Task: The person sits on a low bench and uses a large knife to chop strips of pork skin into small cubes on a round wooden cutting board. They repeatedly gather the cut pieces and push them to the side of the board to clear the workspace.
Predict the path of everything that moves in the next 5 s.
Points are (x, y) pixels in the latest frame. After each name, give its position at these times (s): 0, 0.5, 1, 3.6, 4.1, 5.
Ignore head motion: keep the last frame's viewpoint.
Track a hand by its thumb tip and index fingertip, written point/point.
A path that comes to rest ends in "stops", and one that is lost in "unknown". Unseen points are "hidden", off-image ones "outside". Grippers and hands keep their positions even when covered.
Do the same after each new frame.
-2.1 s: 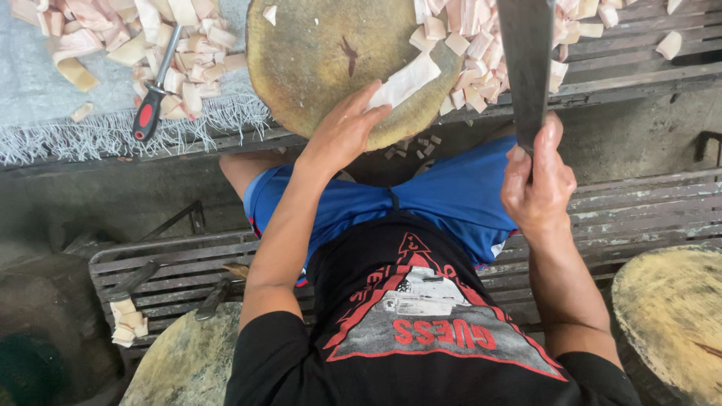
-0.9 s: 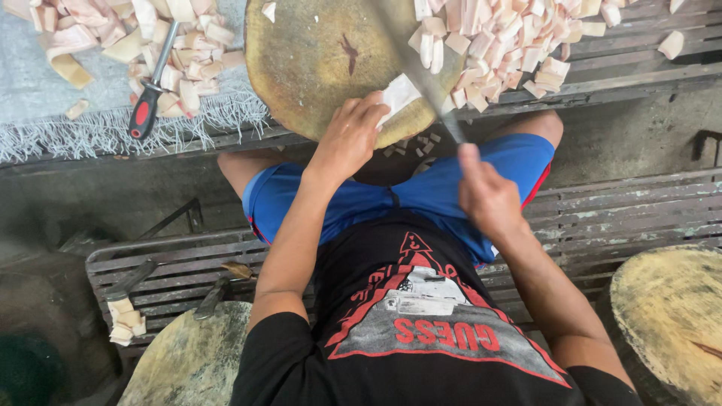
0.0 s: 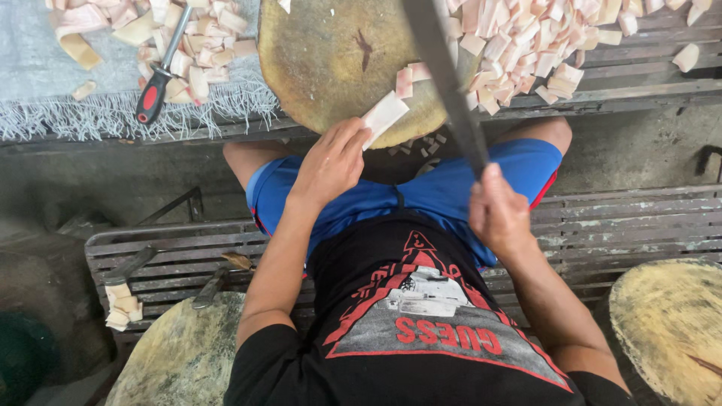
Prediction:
large knife with dark wooden handle: (448, 85) (399, 105) (373, 129) (448, 123) stops
bunch of pork skin strips: hidden hidden hidden outside outside (336, 20)
pale pork skin strip: (381, 116) (376, 115) (368, 122) hidden hidden hidden
left hand: (360, 157)/(366, 131) (366, 148)/(367, 129) (365, 146)/(362, 138) outside outside (255, 47)/(260, 5)
right hand: (474, 185)/(480, 154) (462, 191)/(454, 162) (456, 197)/(450, 168) outside outside outside

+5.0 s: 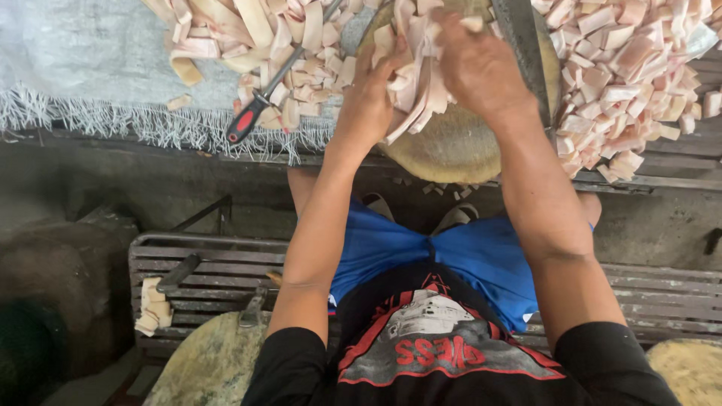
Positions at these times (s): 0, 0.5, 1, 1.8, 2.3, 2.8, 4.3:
large knife with dark wooden handle: (530, 62) (528, 77) (559, 80) (485, 158) (451, 177) outside outside
honing steel with red and black handle: (275, 82) (276, 71) (287, 73) (522, 122) (496, 136) (560, 192) (585, 175)
left hand: (379, 89)/(397, 57) (276, 105)/(243, 81) (278, 117)/(264, 111) (461, 195)/(450, 185) (452, 208)/(446, 199) (449, 275)/(447, 256) (478, 252)/(476, 232)
right hand: (452, 58)/(442, 21) (525, 146)/(533, 134) (516, 179)/(530, 158) (502, 252)/(510, 249) (497, 262)/(504, 252) (684, 241)/(692, 244) (718, 213)/outside

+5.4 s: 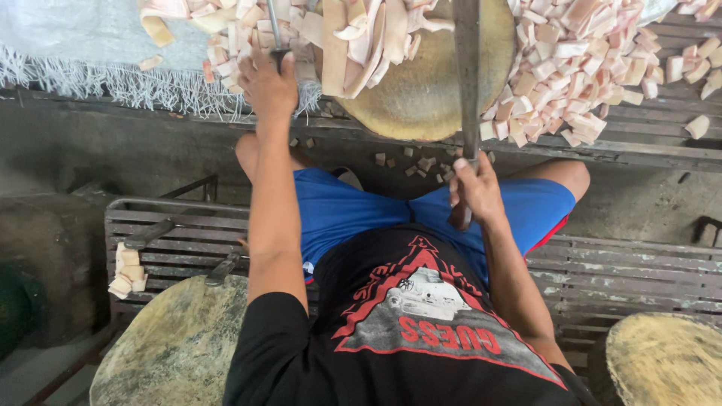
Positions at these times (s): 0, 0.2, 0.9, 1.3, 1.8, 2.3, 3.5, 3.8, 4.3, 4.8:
large knife with dark wooden handle: (469, 96) (475, 94) (545, 96) (606, 99) (502, 83) (522, 94) (567, 118) (490, 102) (491, 102) (502, 103)
pale pork skin strip: hidden hidden hidden hidden (430, 69) (467, 77) (461, 105) (453, 107) (448, 112) (443, 113)
left hand: (289, 51)/(261, 46) (350, 60)/(329, 40) (391, 22)/(379, 0) (479, 22)/(472, 35) (440, 66)/(435, 63) (467, 95)/(478, 77) (440, 127)/(447, 95) (425, 129)/(433, 104) (430, 130)/(431, 108) (433, 124)/(432, 105)
right hand: (459, 164)/(457, 154) (471, 153)/(466, 140) (525, 142)/(524, 146) (582, 138)/(614, 112) (526, 157)/(531, 122) (536, 167)/(545, 135) (548, 191)/(576, 164) (514, 191)/(525, 157) (514, 191)/(527, 157) (514, 196)/(530, 165)

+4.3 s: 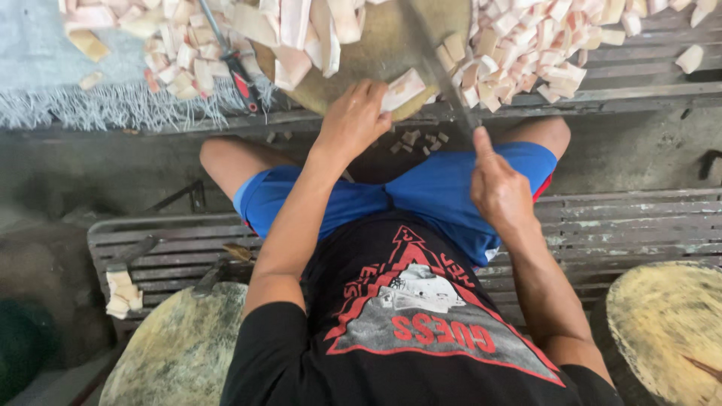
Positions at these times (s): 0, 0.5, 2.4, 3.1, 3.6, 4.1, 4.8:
large knife with dark wooden handle: (440, 73) (450, 73) (485, 53) (551, 65) (482, 67) (515, 69) (437, 71)
pale pork skin strip: hidden hidden hidden (409, 89) (411, 84) (417, 73) (409, 83)
left hand: (384, 114)/(380, 90) (387, 107)/(381, 87) outside (395, 115)/(388, 83) (399, 101)/(395, 70) (409, 97)/(406, 72) (392, 101)/(389, 77)
right hand: (481, 165)/(486, 128) (480, 171)/(488, 137) (508, 142)/(517, 105) (537, 150)/(570, 115) (498, 166)/(514, 131) (508, 158)/(533, 123) (480, 163)/(484, 124)

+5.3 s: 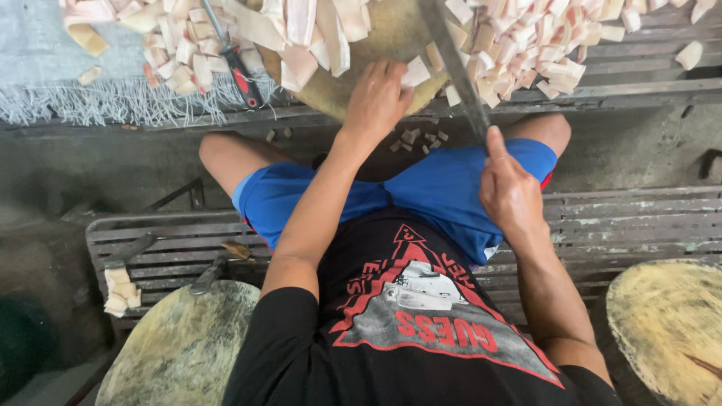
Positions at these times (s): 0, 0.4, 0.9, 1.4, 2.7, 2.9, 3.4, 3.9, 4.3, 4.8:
large knife with dark wooden handle: (455, 68) (436, 75) (473, 53) (521, 51) (509, 72) (448, 79) (434, 78) (432, 80) (434, 89) (436, 116)
pale pork skin strip: hidden hidden (309, 29) (406, 44) (422, 74) (422, 74) (419, 71) (421, 65) (413, 63) (413, 63)
left hand: (406, 92)/(402, 75) (373, 73)/(353, 36) (321, 39)/(312, 26) (377, 66)/(378, 47) (392, 102)/(393, 88) (394, 100)/(394, 86) (397, 98)/(396, 83) (408, 91)/(399, 77) (371, 66)/(356, 45) (338, 11)/outside
right hand: (489, 167)/(495, 133) (475, 171)/(479, 134) (510, 133)/(510, 104) (524, 116)/(540, 80) (514, 159)/(531, 125) (483, 162)/(493, 124) (478, 173)/(476, 134) (473, 173)/(474, 136) (470, 178)/(477, 148) (484, 189)/(482, 159)

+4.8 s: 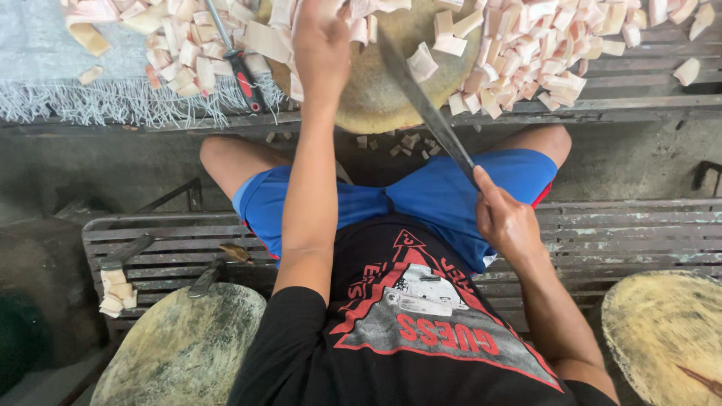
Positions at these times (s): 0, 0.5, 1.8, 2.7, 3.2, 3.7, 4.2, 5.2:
large knife with dark wooden handle: (437, 124) (509, 48) (512, 88) (458, 88) (501, 56) (508, 71) (508, 86) (443, 85)
pale pork skin strip: hidden (393, 8) (418, 86) (403, 92) hidden hidden hidden hidden
pale pork skin strip: hidden hidden hidden hidden hidden (388, 33) (427, 87) (417, 90)
left hand: (342, 19)/outside (383, 50)/(392, 6) (391, 106)/(403, 93) (324, 42)/(309, 6) (293, 15)/(290, 8) (392, 63)/(383, 20) (403, 115)/(408, 79) (402, 108)/(399, 88)
right hand: (484, 198)/(482, 167) (521, 101)/(531, 60) (515, 181)/(534, 148) (489, 183)/(495, 150) (518, 128)/(524, 92) (516, 135)/(530, 98) (500, 169)/(518, 135) (484, 177)/(484, 141)

